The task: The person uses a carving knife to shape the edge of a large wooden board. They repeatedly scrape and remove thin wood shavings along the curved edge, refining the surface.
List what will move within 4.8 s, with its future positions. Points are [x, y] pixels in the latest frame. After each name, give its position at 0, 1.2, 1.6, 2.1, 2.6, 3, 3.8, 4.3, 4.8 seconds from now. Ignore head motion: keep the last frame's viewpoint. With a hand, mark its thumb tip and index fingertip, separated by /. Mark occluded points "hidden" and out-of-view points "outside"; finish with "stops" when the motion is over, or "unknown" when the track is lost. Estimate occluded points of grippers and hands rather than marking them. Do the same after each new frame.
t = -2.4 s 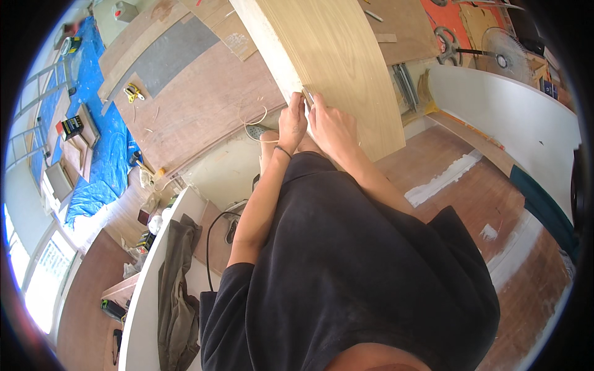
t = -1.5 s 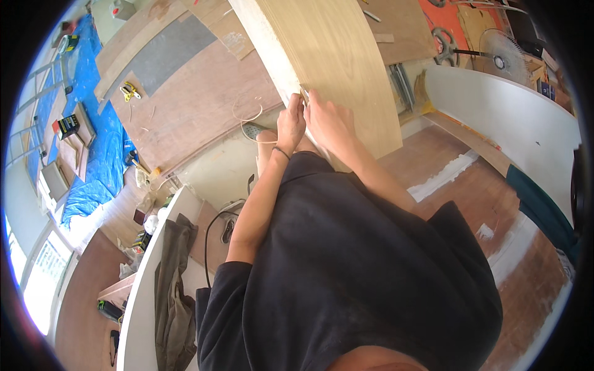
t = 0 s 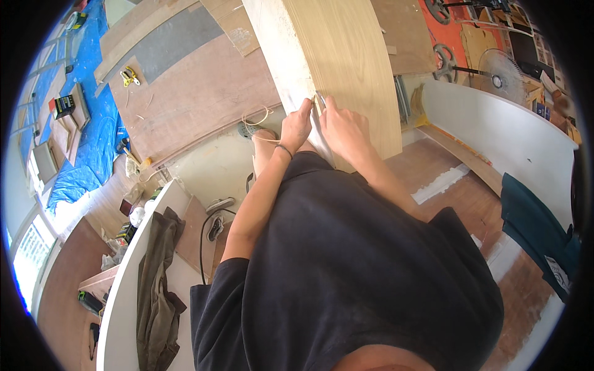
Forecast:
metal carving knife: [321, 100] [323, 100] [324, 102] [338, 106] [316, 96] [311, 93] [310, 96] [307, 99] [309, 102]
left hand: [309, 109]/[309, 106] [310, 115]/[309, 111] [311, 114]/[310, 111] [315, 101]/[315, 92] [305, 92]/[307, 89] [302, 89]/[303, 85] [300, 91]/[301, 88] stops
right hand: [323, 115]/[331, 111] [324, 114]/[332, 110] [326, 116]/[332, 110] [338, 115]/[345, 108] [320, 106]/[324, 99] [316, 102]/[319, 96] [312, 105]/[318, 100] [307, 113]/[316, 107] [309, 112]/[317, 106]

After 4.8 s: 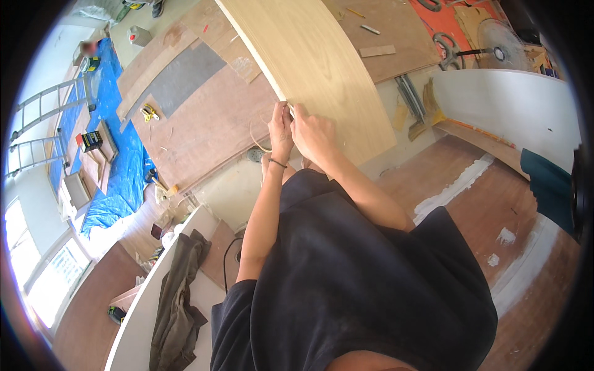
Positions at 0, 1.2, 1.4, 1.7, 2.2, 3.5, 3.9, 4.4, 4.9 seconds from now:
metal carving knife: [291, 111] [303, 106] [304, 106] [304, 106] [305, 108] [306, 112] [306, 111] [303, 110] [310, 114]
left hand: [287, 107]/[288, 105] [297, 109]/[299, 106] [298, 110]/[301, 106] [299, 110]/[301, 106] [301, 111]/[303, 107] [297, 109]/[299, 105] [297, 109]/[299, 106] [300, 116]/[302, 111] [303, 116]/[304, 112]
right hand: [293, 121]/[300, 114] [305, 114]/[313, 111] [308, 117]/[315, 113] [307, 119]/[315, 113] [308, 119]/[316, 115] [310, 122]/[316, 116] [309, 123]/[314, 116] [307, 121]/[314, 116] [312, 125]/[319, 120]

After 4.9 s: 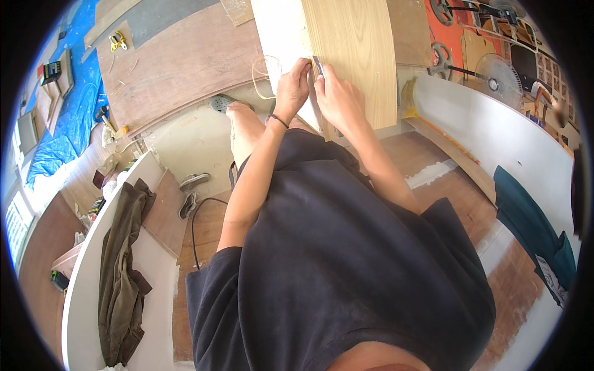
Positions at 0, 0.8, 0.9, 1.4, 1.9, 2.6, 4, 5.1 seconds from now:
metal carving knife: [319, 68] [318, 65] [318, 66] [319, 60] [325, 67] [325, 67] [332, 77] [330, 77]
long curled wood shaving: [257, 78] [259, 75] [259, 76] [258, 77] [256, 78] [259, 93] stops
left hand: [306, 68]/[309, 64] [307, 68]/[310, 64] [308, 69]/[311, 65] [311, 65]/[313, 61] [312, 66]/[315, 63] [313, 78]/[315, 72] [314, 87]/[315, 81] [315, 81]/[321, 71]
right hand: [320, 79]/[326, 76] [318, 77]/[325, 74] [318, 78]/[326, 75] [321, 69]/[328, 68] [327, 77]/[333, 75] [324, 75]/[333, 75] [334, 88]/[341, 85] [333, 88]/[336, 84]

